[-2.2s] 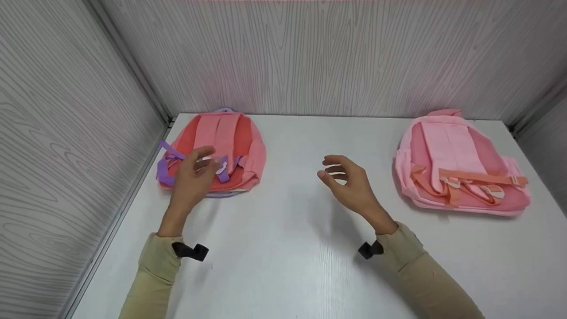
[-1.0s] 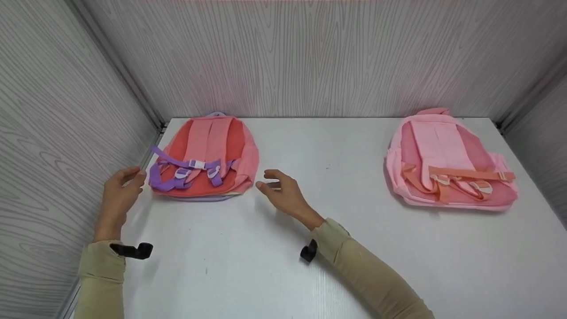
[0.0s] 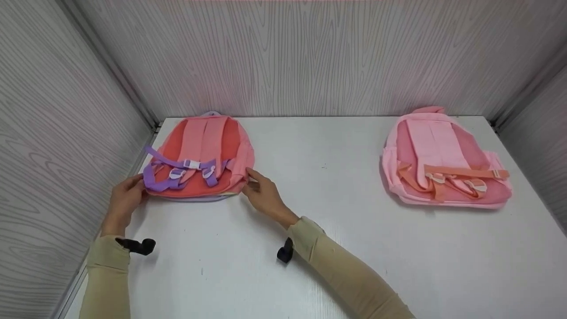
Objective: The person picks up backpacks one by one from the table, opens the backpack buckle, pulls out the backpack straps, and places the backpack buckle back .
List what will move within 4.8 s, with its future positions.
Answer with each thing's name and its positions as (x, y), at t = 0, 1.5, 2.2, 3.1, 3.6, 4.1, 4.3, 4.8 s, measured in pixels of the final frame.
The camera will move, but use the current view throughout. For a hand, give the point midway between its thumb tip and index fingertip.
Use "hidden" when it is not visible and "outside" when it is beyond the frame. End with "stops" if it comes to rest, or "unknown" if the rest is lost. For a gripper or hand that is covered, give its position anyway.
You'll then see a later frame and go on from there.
coral backpack with purple straps: (201, 158) (211, 169) (225, 172) (245, 174) (261, 177) (278, 178) (285, 178) (299, 178)
left hand: (140, 172) (153, 180) (166, 184) (189, 186) (205, 189) (225, 194) (232, 195) (247, 194)
right hand: (240, 172) (249, 181) (260, 189) (285, 197) (301, 199) (323, 200) (330, 200) (344, 199)

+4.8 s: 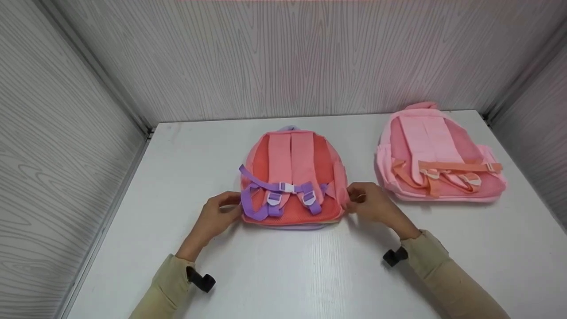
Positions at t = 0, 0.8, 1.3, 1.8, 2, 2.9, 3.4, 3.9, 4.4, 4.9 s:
coral backpack with purple straps: (293, 179) (308, 179) (316, 180) (321, 180) stops
left hand: (242, 197) (257, 197) (265, 198) (267, 198) (261, 191) (288, 177) (302, 174) (308, 182) (310, 187) (310, 186)
right hand: (340, 199) (354, 200) (363, 198) (371, 198) (372, 195) (341, 181) (323, 177) (317, 186) stops

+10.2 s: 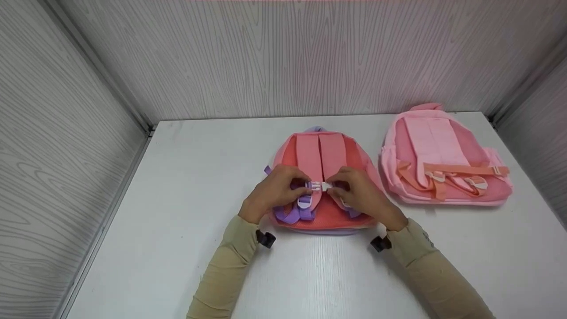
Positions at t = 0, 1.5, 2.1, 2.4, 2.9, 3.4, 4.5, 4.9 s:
right hand: (323, 184) (322, 190) (317, 185) (312, 185) (310, 184) (311, 183) (313, 180) (313, 179)

